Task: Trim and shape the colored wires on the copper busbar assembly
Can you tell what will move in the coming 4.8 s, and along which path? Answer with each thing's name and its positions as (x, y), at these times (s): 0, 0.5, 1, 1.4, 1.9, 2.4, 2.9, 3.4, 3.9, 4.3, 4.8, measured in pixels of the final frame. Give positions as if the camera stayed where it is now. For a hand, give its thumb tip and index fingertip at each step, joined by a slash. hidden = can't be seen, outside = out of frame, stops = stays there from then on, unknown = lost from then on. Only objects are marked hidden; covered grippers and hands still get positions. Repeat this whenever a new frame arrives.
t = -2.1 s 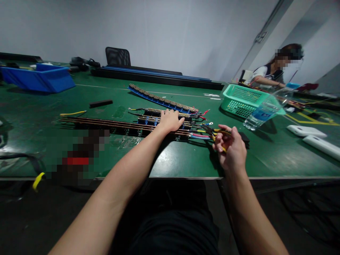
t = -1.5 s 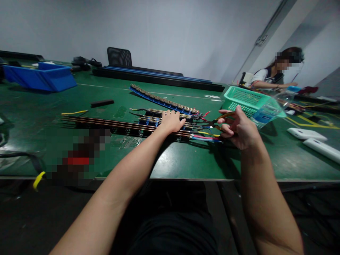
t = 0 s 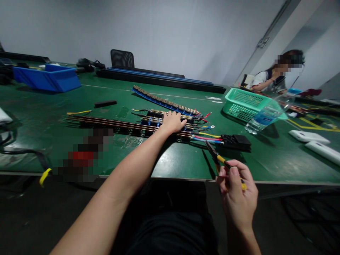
yellow-handled needle-nose pliers: (220, 159) (214, 154) (205, 154) (206, 153) (216, 151) (214, 155) (218, 114) (213, 114) (213, 116) (216, 125) (222, 155)
right hand: (230, 166)/(227, 164) (210, 157)/(211, 153) (202, 162)/(194, 156) (203, 162)/(197, 157) (221, 149)/(220, 151) (214, 159)/(216, 159) (225, 98)/(223, 108) (212, 104)/(210, 111) (208, 108)/(207, 114) (220, 115)/(215, 118) (232, 166)/(231, 161)

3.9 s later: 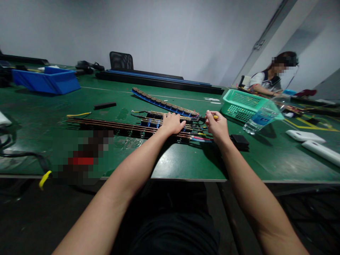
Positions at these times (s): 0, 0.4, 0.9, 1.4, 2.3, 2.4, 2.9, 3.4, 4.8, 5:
yellow-handled needle-nose pliers: (211, 118) (214, 126) (221, 156) (212, 151) (204, 150) (204, 151) (211, 151) (211, 151) (209, 143) (207, 141)
right hand: (206, 109)/(205, 116) (218, 116)/(213, 119) (230, 166)/(229, 161) (207, 156)/(210, 149) (197, 154)/(196, 149) (195, 153)/(196, 149) (217, 139)/(211, 151) (233, 138)/(219, 151) (205, 142)/(206, 146) (200, 136)/(202, 139)

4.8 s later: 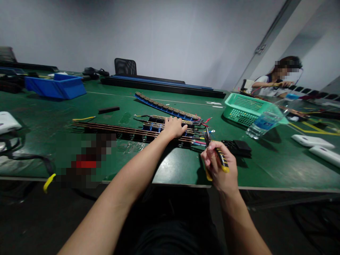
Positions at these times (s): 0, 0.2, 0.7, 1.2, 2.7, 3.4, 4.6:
yellow-handled needle-nose pliers: (211, 147) (209, 146) (209, 148) (210, 151) (218, 128) (219, 154) (217, 148)
right hand: (207, 147)/(208, 150) (202, 141)/(203, 143) (234, 147)/(214, 139) (207, 159)/(209, 149) (220, 131)/(218, 135) (228, 164)/(232, 150) (219, 154)/(225, 143)

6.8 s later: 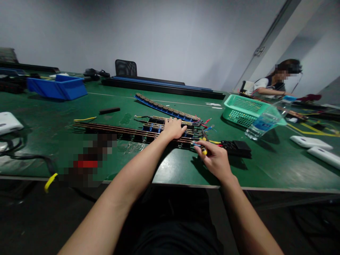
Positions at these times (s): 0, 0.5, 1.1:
yellow-handled needle-nose pliers: (203, 145) (220, 135) (214, 130)
right hand: (195, 148)/(196, 146) (234, 132)/(226, 129) (211, 125)/(209, 128)

